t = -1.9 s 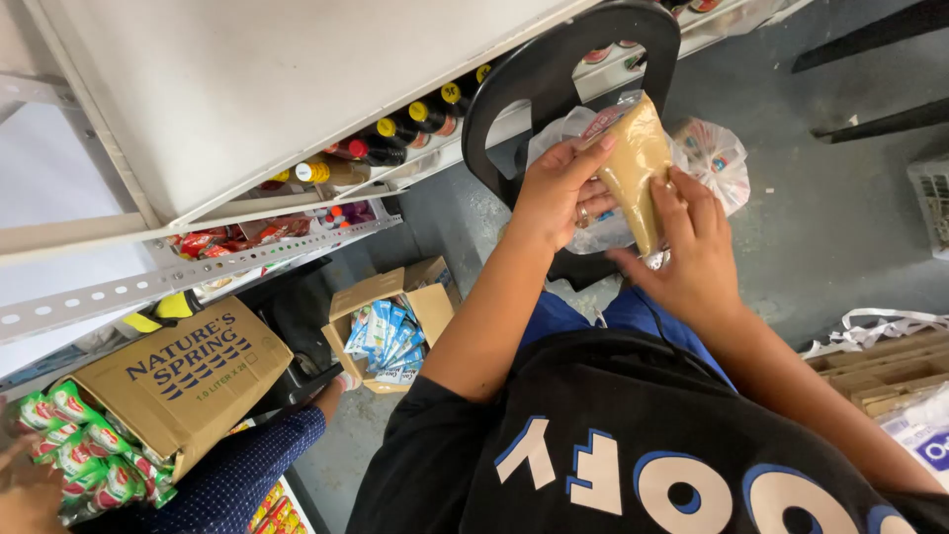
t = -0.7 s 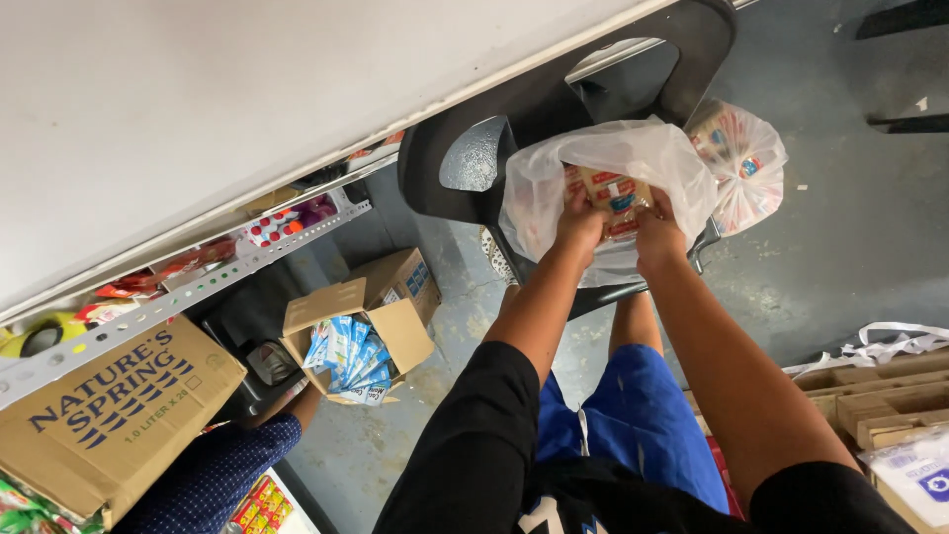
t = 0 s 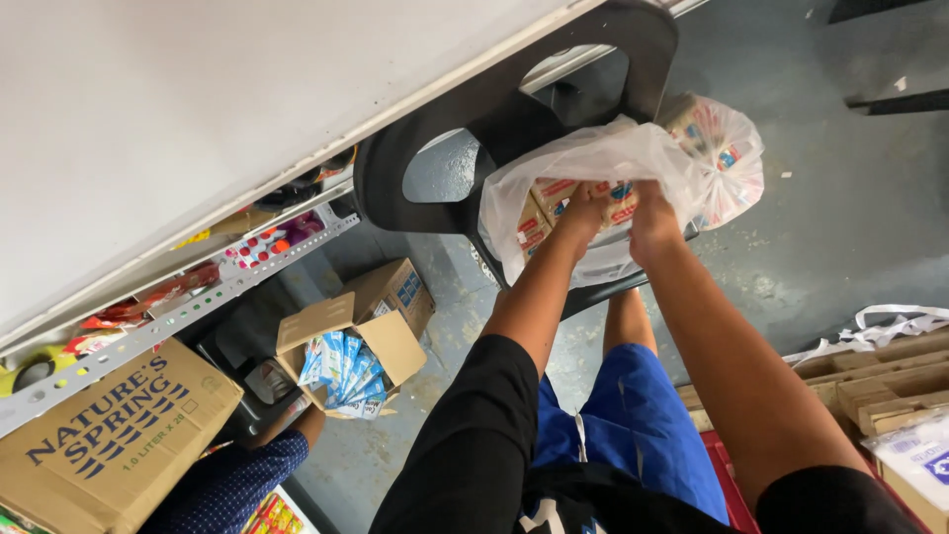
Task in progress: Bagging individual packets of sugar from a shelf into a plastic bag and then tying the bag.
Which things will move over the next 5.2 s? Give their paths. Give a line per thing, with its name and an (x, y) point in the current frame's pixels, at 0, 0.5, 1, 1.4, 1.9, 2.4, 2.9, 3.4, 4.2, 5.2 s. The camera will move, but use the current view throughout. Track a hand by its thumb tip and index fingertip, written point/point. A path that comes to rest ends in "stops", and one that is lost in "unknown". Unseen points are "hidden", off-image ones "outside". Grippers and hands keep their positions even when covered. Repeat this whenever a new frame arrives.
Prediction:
brown sugar packet: (615, 205) (581, 188) stops
brown sugar packet: hidden hidden hidden hidden hidden hidden outside outside (884, 284) (620, 474)
left hand: (611, 195)/(605, 186) (556, 219)/(541, 205) (519, 257)/(521, 241) (547, 294)/(535, 257) (520, 293)/(522, 251) (534, 297)/(552, 224) outside outside (755, 379)/(711, 195) (639, 509)/(570, 447)
right hand: (643, 176)/(627, 184) (619, 237)/(626, 203) (619, 273)/(612, 228) (602, 303)/(578, 268) (573, 288)/(540, 262) (718, 250)/(684, 215) outside outside outside (705, 418)/(601, 349)

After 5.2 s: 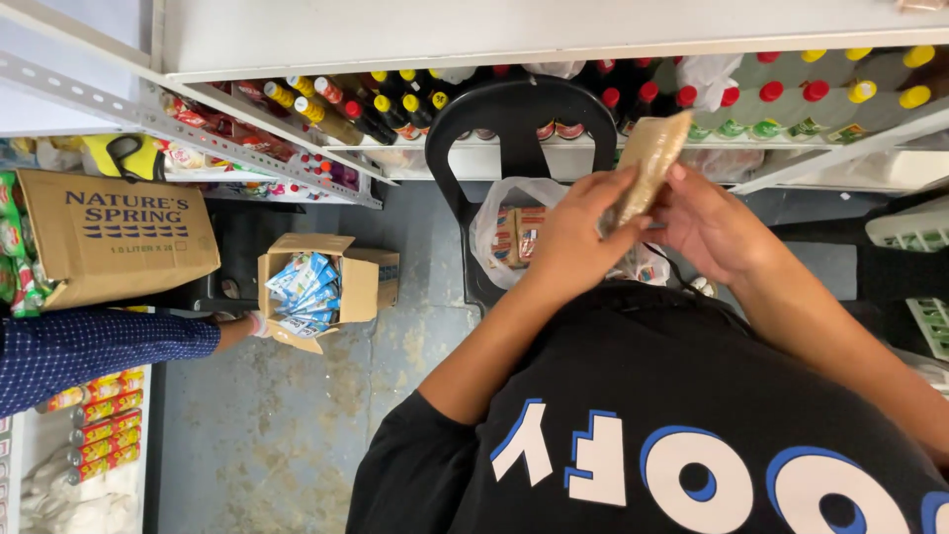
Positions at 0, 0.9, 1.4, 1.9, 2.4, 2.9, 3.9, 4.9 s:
brown sugar packet: (647, 171) (595, 197) (561, 231) (534, 264) (524, 260) (518, 253) (534, 232) (534, 232)
left hand: (635, 220)/(627, 164) (580, 238)/(574, 193) (555, 244)/(535, 221) (527, 285)/(519, 273) (516, 272)/(512, 258) (490, 223)/(499, 233) (572, 231)/(578, 223) outside
right hand: (682, 169)/(636, 171) (647, 180)/(621, 174) (572, 213)/(553, 212) (536, 263)/(531, 258) (533, 272)/(529, 249) (528, 262)/(522, 255) (611, 214)/(601, 201) (923, 31)/outside

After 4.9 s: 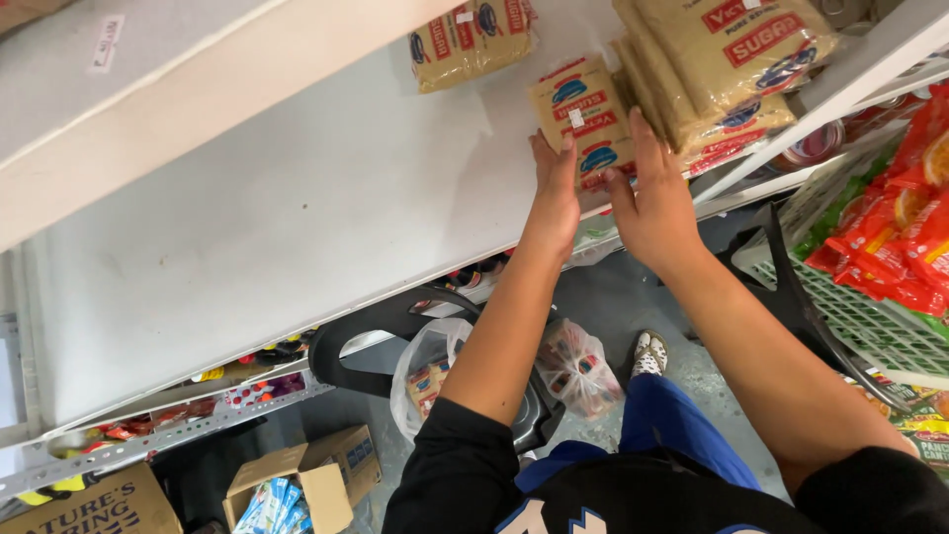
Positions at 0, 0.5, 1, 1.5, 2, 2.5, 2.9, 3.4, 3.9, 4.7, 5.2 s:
brown sugar packet: (583, 122) (588, 184) (544, 374) (503, 442) (484, 447) (483, 427) (463, 408) (464, 413) (450, 404) (472, 393) (430, 382)
left hand: (568, 135)/(551, 119) (581, 229)/(550, 173) (512, 410)/(509, 346) (471, 486)/(468, 411) (458, 474)/(454, 405) (442, 461)/(450, 410) (407, 431)/(427, 407) (387, 420)/(438, 396) (408, 442)/(411, 409) (463, 400)/(457, 389) (423, 403)/(409, 381)
right hand: (614, 174)/(640, 109) (618, 261)/(648, 196) (589, 374)/(572, 319) (541, 415)/(493, 390) (511, 444)/(466, 434) (500, 427)/(485, 399) (516, 387)/(503, 378) (491, 423)/(462, 410) (482, 381)/(477, 360) (474, 402)/(474, 397) (438, 408)/(437, 391)

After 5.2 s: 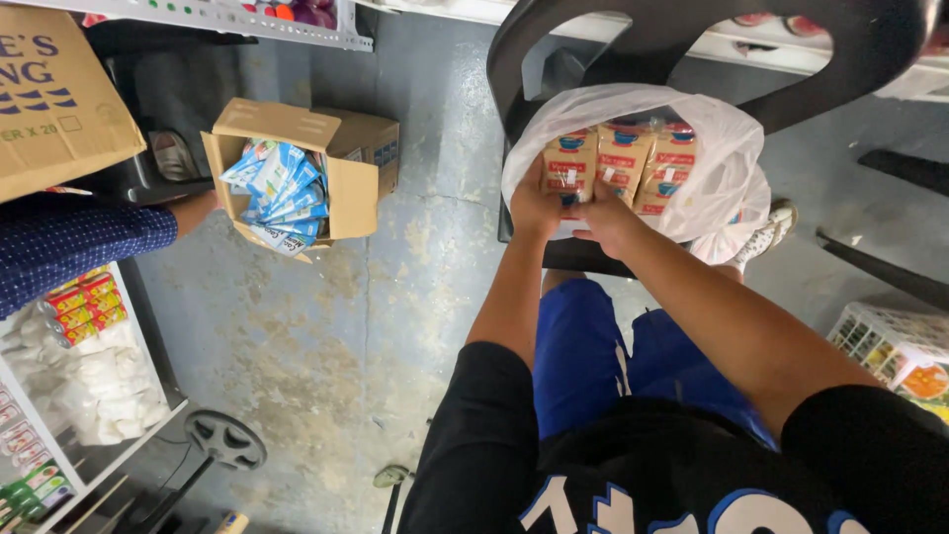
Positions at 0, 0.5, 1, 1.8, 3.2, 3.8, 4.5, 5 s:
brown sugar packet: (569, 168) (549, 177) (549, 167) (549, 167) (549, 167) (549, 167) hidden hidden
left hand: (548, 191)/(539, 150) (544, 198)/(540, 159) (540, 144)/(501, 125) unknown
right hand: (571, 210)/(571, 183) (569, 210)/(570, 196) (588, 249)/(595, 204) unknown

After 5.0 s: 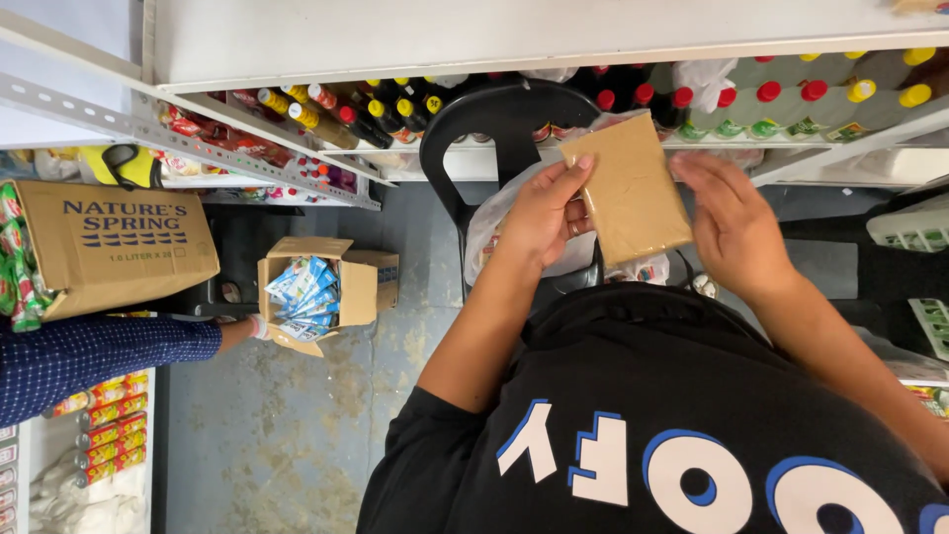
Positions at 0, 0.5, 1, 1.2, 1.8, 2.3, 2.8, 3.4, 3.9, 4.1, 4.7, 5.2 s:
brown sugar packet: (629, 190) (609, 215) (527, 227) (516, 229) stops
brown sugar packet: outside outside outside outside outside outside outside outside (867, 4) (855, 28) (743, 148) (646, 164)
left hand: (585, 157)/(598, 164) (562, 212)/(550, 210) (512, 234)/(524, 228) (508, 236)/(518, 239) (495, 233)/(504, 233) (497, 250)/(491, 248) (493, 207)/(500, 204) (817, 34)/outside (856, 9)/outside (796, 18)/(773, 8) (716, 129)/(713, 112) (615, 168)/(614, 138)
right hand: (697, 201)/(684, 158) (614, 229)/(608, 207) (537, 249)/(530, 224) (528, 253)/(525, 227) (519, 252)/(525, 229) (533, 235)/(555, 207) (559, 214)/(550, 210) (846, 59)/(916, 9) (836, 76)/(896, 17) (842, 95)/(927, 21) (797, 202)/(830, 153) (685, 217)/(670, 176)

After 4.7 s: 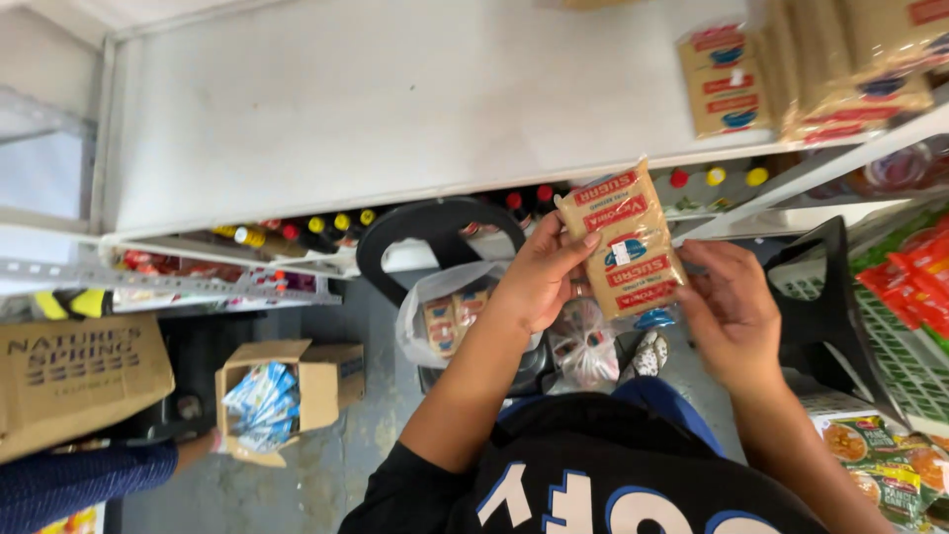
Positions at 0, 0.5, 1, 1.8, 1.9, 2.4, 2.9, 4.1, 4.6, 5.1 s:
brown sugar packet: (623, 245) (541, 267) (549, 297) (540, 286) (537, 288) (518, 287) (516, 322) (443, 344) (429, 328) (429, 328)
left hand: (592, 234)/(593, 215) (506, 279)/(506, 248) (477, 305)/(497, 278) (494, 326)/(489, 286) (502, 329)/(506, 288) (501, 342)/(498, 301) (520, 378)/(509, 351) (423, 332)/(436, 332) (430, 335)/(427, 332) (523, 277)/(518, 257)
right hand: (673, 293)/(687, 250) (580, 315)/(566, 274) (603, 304)/(591, 277) (561, 298)/(542, 250) (556, 301)/(534, 252) (545, 296)/(526, 267) (528, 326)/(516, 324) (447, 341)/(447, 327) (432, 354)/(424, 345) (599, 225)/(595, 203)

